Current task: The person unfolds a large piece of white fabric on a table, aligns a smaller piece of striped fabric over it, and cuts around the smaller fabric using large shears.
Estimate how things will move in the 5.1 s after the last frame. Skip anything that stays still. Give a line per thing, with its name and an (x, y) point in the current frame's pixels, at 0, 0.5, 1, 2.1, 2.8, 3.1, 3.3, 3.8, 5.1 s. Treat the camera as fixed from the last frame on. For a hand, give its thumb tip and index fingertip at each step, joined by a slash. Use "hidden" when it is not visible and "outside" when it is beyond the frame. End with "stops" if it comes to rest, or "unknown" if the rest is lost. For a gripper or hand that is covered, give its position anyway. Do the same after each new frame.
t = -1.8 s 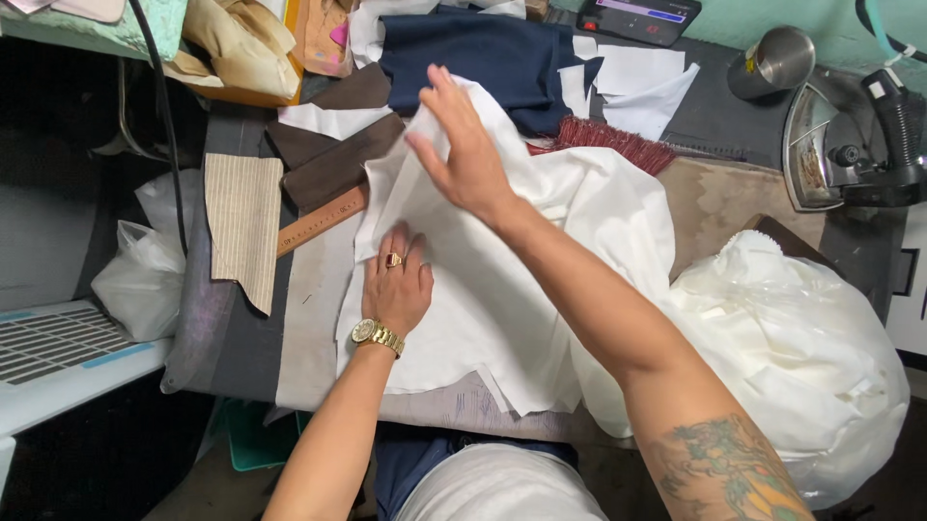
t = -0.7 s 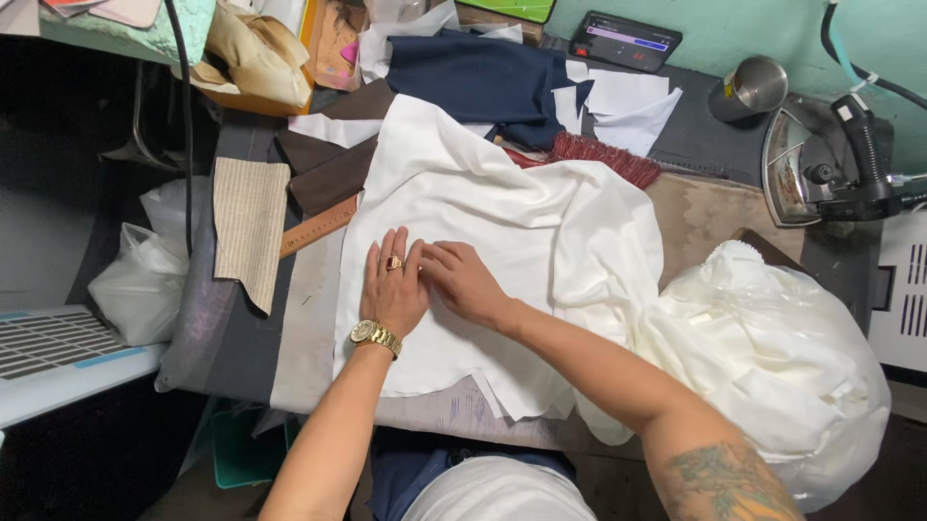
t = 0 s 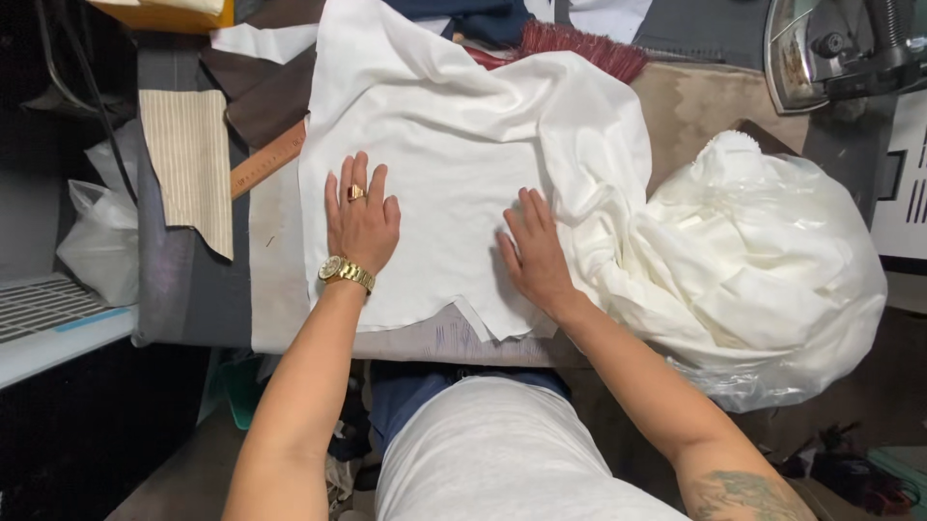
beige striped fabric piece: (188, 164) (188, 164) (188, 164) (214, 260) (232, 267) (245, 262) (250, 263) (250, 281) (258, 259)
beige striped fabric piece with pin: hidden hidden hidden hidden (135, 319) (135, 320) (131, 323) (146, 314) (169, 312)
left hand: (394, 199)/(384, 167) (427, 204)/(423, 168) (263, 215)/(231, 190) (127, 322)/(122, 309) (224, 328)/(220, 328) (217, 336)/(221, 332) (222, 339)/(224, 337) (193, 332)/(196, 330) (135, 422)/(177, 364)
right hand: (502, 232)/(509, 208) (442, 240)/(458, 209) (443, 241)/(457, 213) (262, 273)/(273, 289) (201, 313)/(228, 315) (217, 306)/(228, 323) (232, 309)/(238, 322) (234, 316)/(246, 337) (233, 339)/(226, 336)

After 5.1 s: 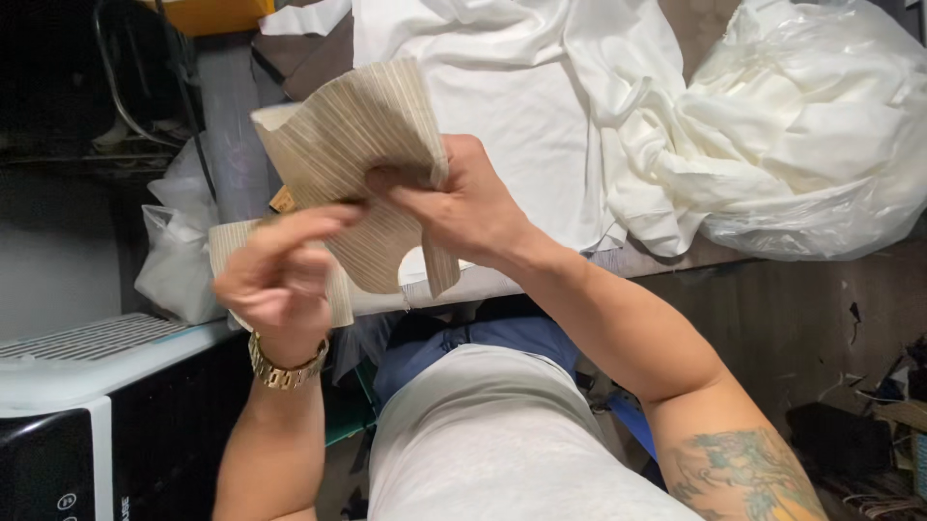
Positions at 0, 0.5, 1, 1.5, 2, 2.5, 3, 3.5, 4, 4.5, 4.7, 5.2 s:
beige striped fabric piece: (362, 159) (451, 148) (462, 166) (468, 161) (466, 164) (464, 165) (464, 166) (463, 170) (464, 169) (472, 173) stops
left hand: (316, 255)/(331, 223) (387, 182)/(393, 167) (389, 184)/(388, 182) (397, 184)/(397, 194) (397, 186)/(398, 192) (400, 187)/(398, 194) (402, 189)/(400, 197) (403, 189)/(402, 197) (408, 190)/(394, 190) (460, 166)/(455, 135) (385, 163)/(369, 136) (449, 161)/(444, 126)
right hand: (376, 189)/(371, 184) (478, 109)/(486, 95) (529, 170)/(536, 170) (536, 164)/(544, 165) (534, 164)/(542, 166) (532, 163)/(543, 168) (531, 165)/(545, 170) (532, 168)/(547, 175) (531, 163)/(556, 137) (485, 174)/(490, 149) (485, 174)/(489, 149) (454, 163)/(455, 141)

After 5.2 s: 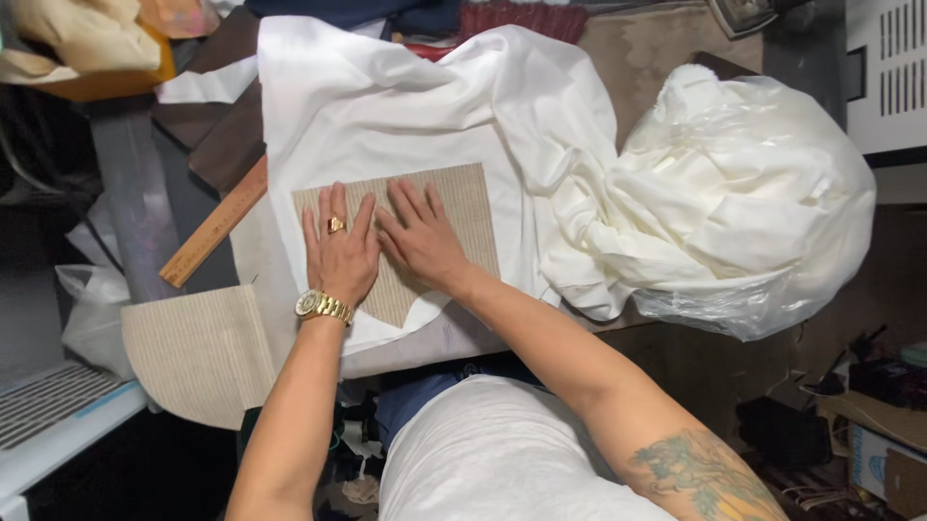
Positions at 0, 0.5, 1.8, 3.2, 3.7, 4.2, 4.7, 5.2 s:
large dark metal shears: hidden hidden hidden (866, 189) (609, 297) (425, 339) (584, 288) (551, 315)
left hand: (377, 228)/(370, 193) (379, 228)/(373, 193) (378, 232)/(372, 198) (375, 232)/(367, 198) (458, 277)/(462, 247) (416, 317)/(432, 325) (455, 304)/(461, 288) (453, 319)/(465, 309)
right hand: (381, 231)/(382, 207) (503, 214)/(507, 195) (600, 144)/(620, 140) (833, 208)/(848, 216) (612, 314)/(605, 325) (480, 425)/(469, 390) (558, 340)/(566, 324) (553, 370)/(553, 357)

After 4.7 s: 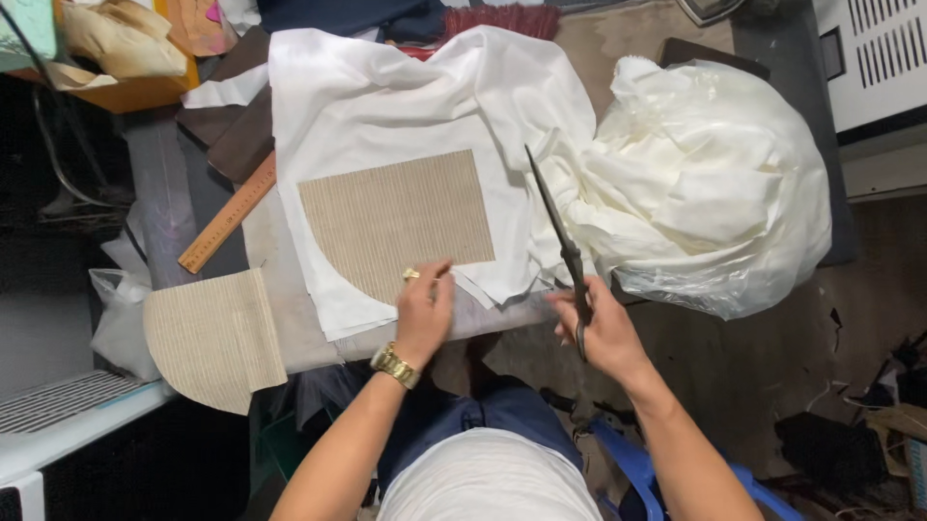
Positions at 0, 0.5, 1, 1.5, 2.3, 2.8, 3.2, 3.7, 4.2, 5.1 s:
large dark metal shears: (571, 255) (542, 285) (560, 381) (536, 363) (524, 355) (523, 349) (524, 345) (525, 336) (520, 328) (515, 306)
left hand: (448, 278)/(453, 263) (449, 298)/(460, 287) (482, 303)/(486, 292) (499, 298)/(502, 283) (499, 299)/(502, 295) (500, 299)/(502, 296) (498, 301)/(502, 296) (495, 297)/(499, 292) (493, 296)/(497, 292) (483, 284)/(483, 282)
right hand: (549, 306)/(557, 293) (547, 338)/(547, 328) (572, 423)/(572, 453) (550, 397)/(548, 431) (521, 393)/(516, 409) (516, 385)/(517, 402) (514, 387)/(519, 403) (520, 376)/(523, 402) (508, 368)/(516, 386) (508, 339)/(510, 366)

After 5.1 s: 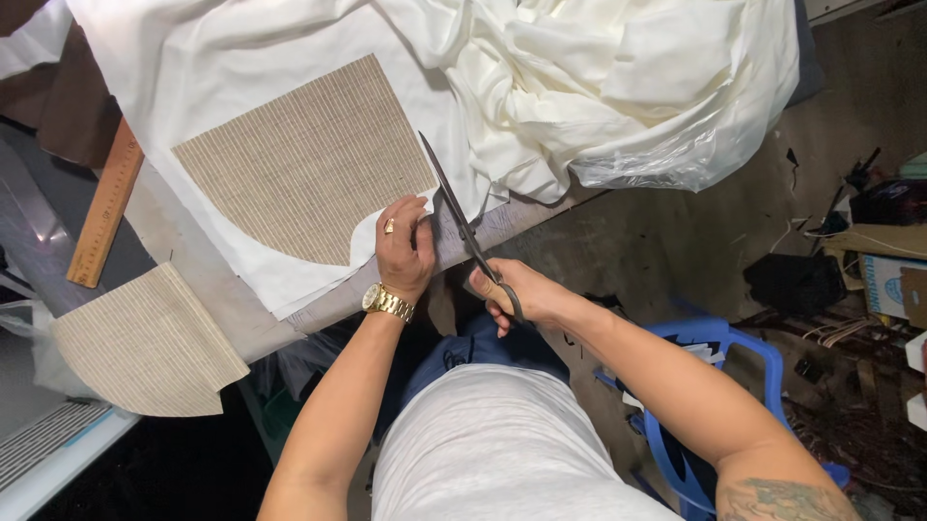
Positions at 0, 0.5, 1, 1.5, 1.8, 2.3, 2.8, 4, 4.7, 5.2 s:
large dark metal shears: (466, 232) (473, 237) (452, 209) (467, 226) (444, 188) (452, 193) (429, 154) (449, 130) (470, 8) (451, 6)
left hand: (426, 217)/(424, 214) (417, 217)/(417, 215) (417, 218)/(415, 216) (414, 218)/(412, 217) (415, 218)/(414, 218) (415, 218)/(414, 218) (414, 218)/(413, 218) (434, 218)/(425, 201) (428, 143)/(427, 130) (428, 143)/(426, 134)
right hand: (466, 270)/(477, 295) (479, 270)/(490, 302) (443, 246)/(464, 273) (470, 248)/(483, 285) (439, 219)/(458, 252) (448, 224)/(471, 257) (421, 185)/(446, 220) (452, 144)/(488, 186) (513, 26)/(555, 15) (506, 17)/(511, 1)

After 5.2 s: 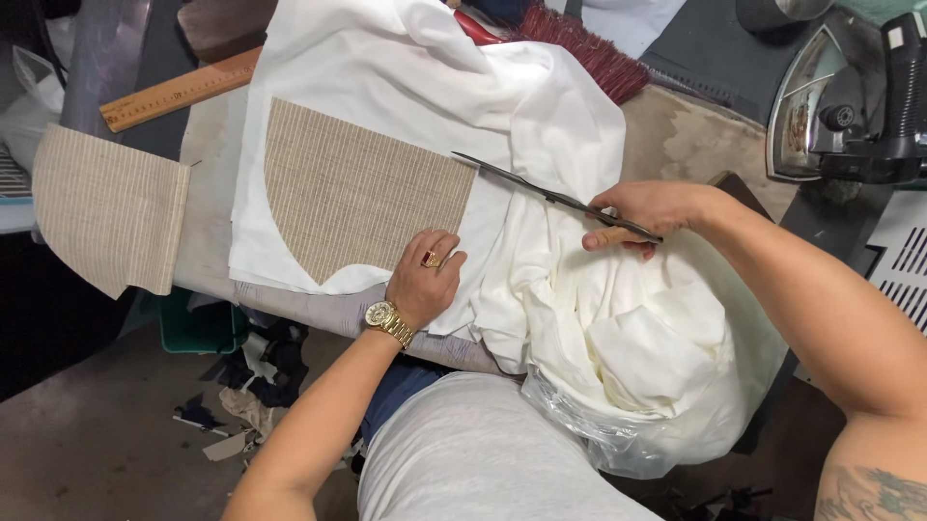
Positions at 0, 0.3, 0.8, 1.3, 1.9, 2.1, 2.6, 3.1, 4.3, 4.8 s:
large dark metal shears: (555, 198) (561, 190) (524, 179) (524, 180) (493, 169) (488, 168) (475, 165) (484, 167) (441, 152) (428, 145)
left hand: (458, 260)/(462, 254) (459, 259)/(463, 254) (460, 256)/(461, 253) (459, 256)/(460, 253) (457, 257)/(460, 252) (458, 258)/(460, 252) (459, 257)/(459, 253) (456, 258)/(459, 253) (330, 231)/(334, 224) (329, 231)/(333, 224)
right hand: (580, 248)/(597, 229) (591, 246)/(603, 219) (552, 232)/(567, 212) (549, 226)/(571, 219) (518, 213)/(546, 211) (510, 214)/(540, 210) (498, 223)/(529, 205) (507, 216)/(533, 198) (463, 206)/(494, 184) (451, 194)/(491, 185)

